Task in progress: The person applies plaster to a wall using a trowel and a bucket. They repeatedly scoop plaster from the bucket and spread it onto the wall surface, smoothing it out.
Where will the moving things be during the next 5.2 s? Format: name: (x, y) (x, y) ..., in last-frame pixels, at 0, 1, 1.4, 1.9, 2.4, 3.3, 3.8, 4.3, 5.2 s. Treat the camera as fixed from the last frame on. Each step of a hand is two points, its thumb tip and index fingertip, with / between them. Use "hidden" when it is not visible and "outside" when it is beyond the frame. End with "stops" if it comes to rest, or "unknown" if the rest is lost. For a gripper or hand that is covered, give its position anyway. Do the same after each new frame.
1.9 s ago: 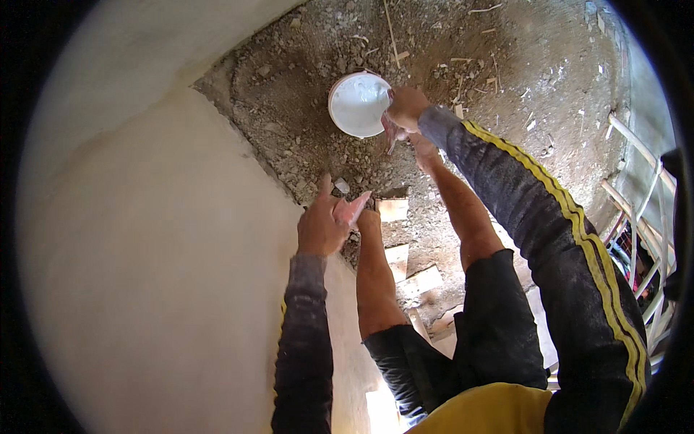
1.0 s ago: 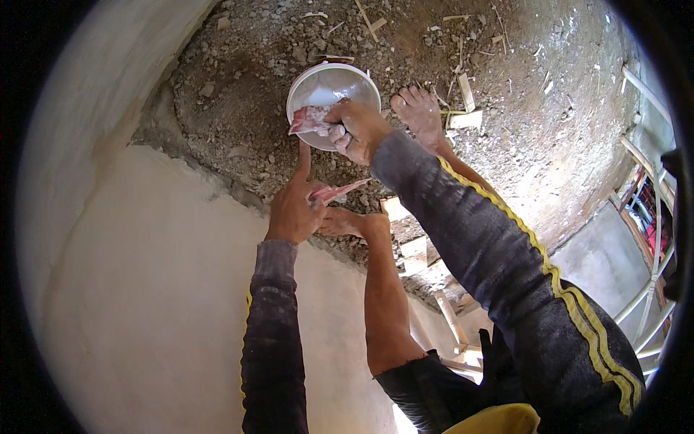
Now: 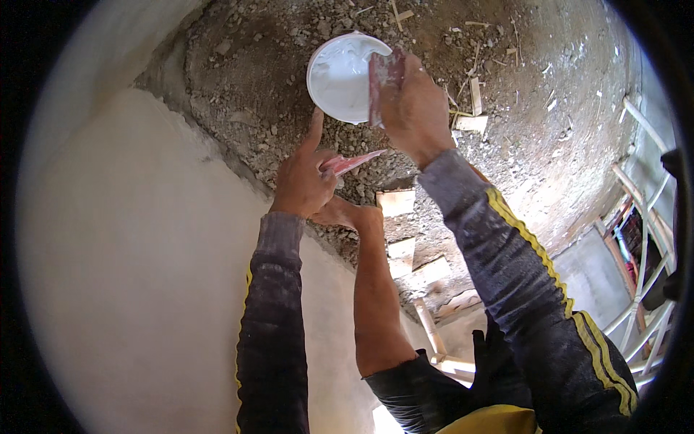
orange plaster bucket with white interior: (351, 78) (348, 82) (348, 82) (355, 72) (367, 61) (360, 66) (363, 69) (362, 72) (358, 78)
small red plaster-stained scraper: (384, 85) (352, 45) (353, 42) (359, 32) (385, 12) (377, 48) (369, 50) (360, 66) (359, 83)
large red plastic scraper: (347, 163) (364, 137) (380, 161) (391, 134) (415, 105) (395, 134) (388, 146) (385, 152) (382, 153)
left hand: (328, 172)/(320, 109) (348, 151)/(331, 124) (359, 164)/(347, 130) (370, 141)/(357, 104) (402, 130)/(389, 88) (378, 144)/(333, 93) (367, 158)/(335, 96) (360, 164)/(330, 102) (357, 164)/(330, 106)
right hand: (394, 88)/(398, 71) (364, 38)/(339, 37) (373, 38)/(347, 33) (384, 24)/(349, 25) (400, 8)/(376, 2) (395, 64)/(391, 55) (388, 74)/(392, 66) (385, 82)/(389, 76) (381, 72)/(363, 78)

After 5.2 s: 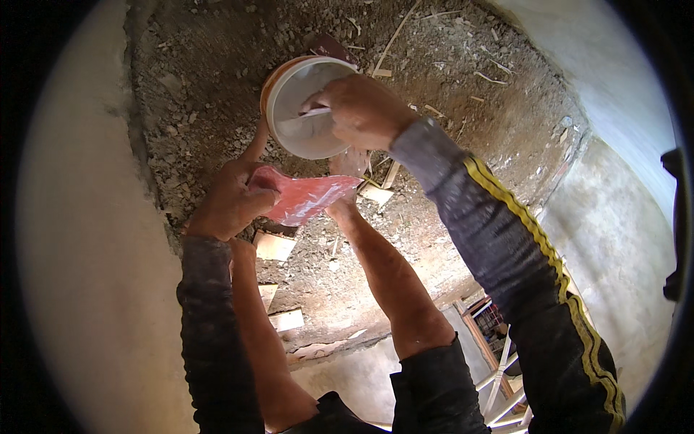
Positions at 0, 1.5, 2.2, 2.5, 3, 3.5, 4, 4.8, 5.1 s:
orange plaster bucket with white interior: (312, 106) hidden (335, 113) stops

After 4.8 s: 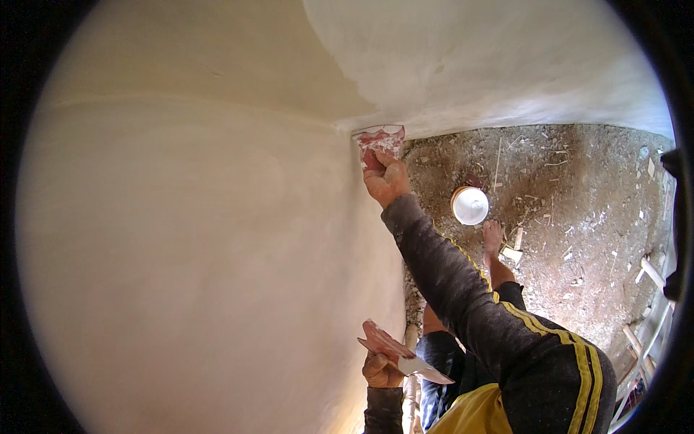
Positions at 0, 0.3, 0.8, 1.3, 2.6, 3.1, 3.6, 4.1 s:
small red plaster-stained scraper: (378, 143) (374, 141) (363, 137) (419, 143) (379, 139) (365, 131) (421, 138) (411, 111)
right hand: (379, 152)/(379, 147) (375, 149)/(376, 143) (369, 146)/(369, 140) (422, 147)/(410, 132) (380, 149)/(382, 142) (373, 140)/(373, 132) (424, 144)/(412, 129) (432, 111)/(416, 104)

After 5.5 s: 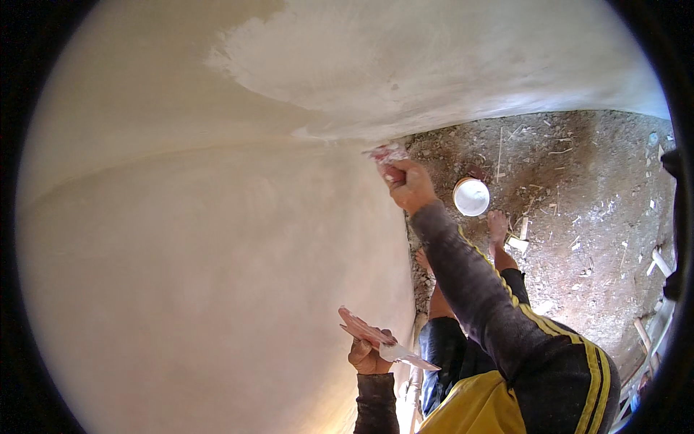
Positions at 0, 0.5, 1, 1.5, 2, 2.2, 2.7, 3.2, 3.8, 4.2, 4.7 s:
small red plaster-stained scraper: (388, 158) (392, 142) (357, 152) (385, 180) (378, 166) (377, 166) (371, 169) (355, 172) (367, 165) (327, 174) (366, 161)
left hand: (363, 343)/(365, 331) (362, 344)/(363, 332) (374, 339)/(377, 333) (377, 347)/(377, 334) (374, 347)/(376, 336) (374, 346)/(376, 334) (370, 344)/(370, 329) (370, 344)/(370, 327) (369, 344)/(368, 325) (371, 341)/(371, 321) (365, 345)/(366, 325)
right hand: (397, 159)/(395, 151) (390, 157)/(391, 146) (372, 169)/(360, 151) (390, 186)/(383, 174) (384, 168)/(385, 167) (383, 166)/(385, 168) (373, 169)/(376, 165) (356, 175)/(355, 167) (372, 166)/(370, 160) (334, 180)/(327, 171) (374, 156)/(363, 152)

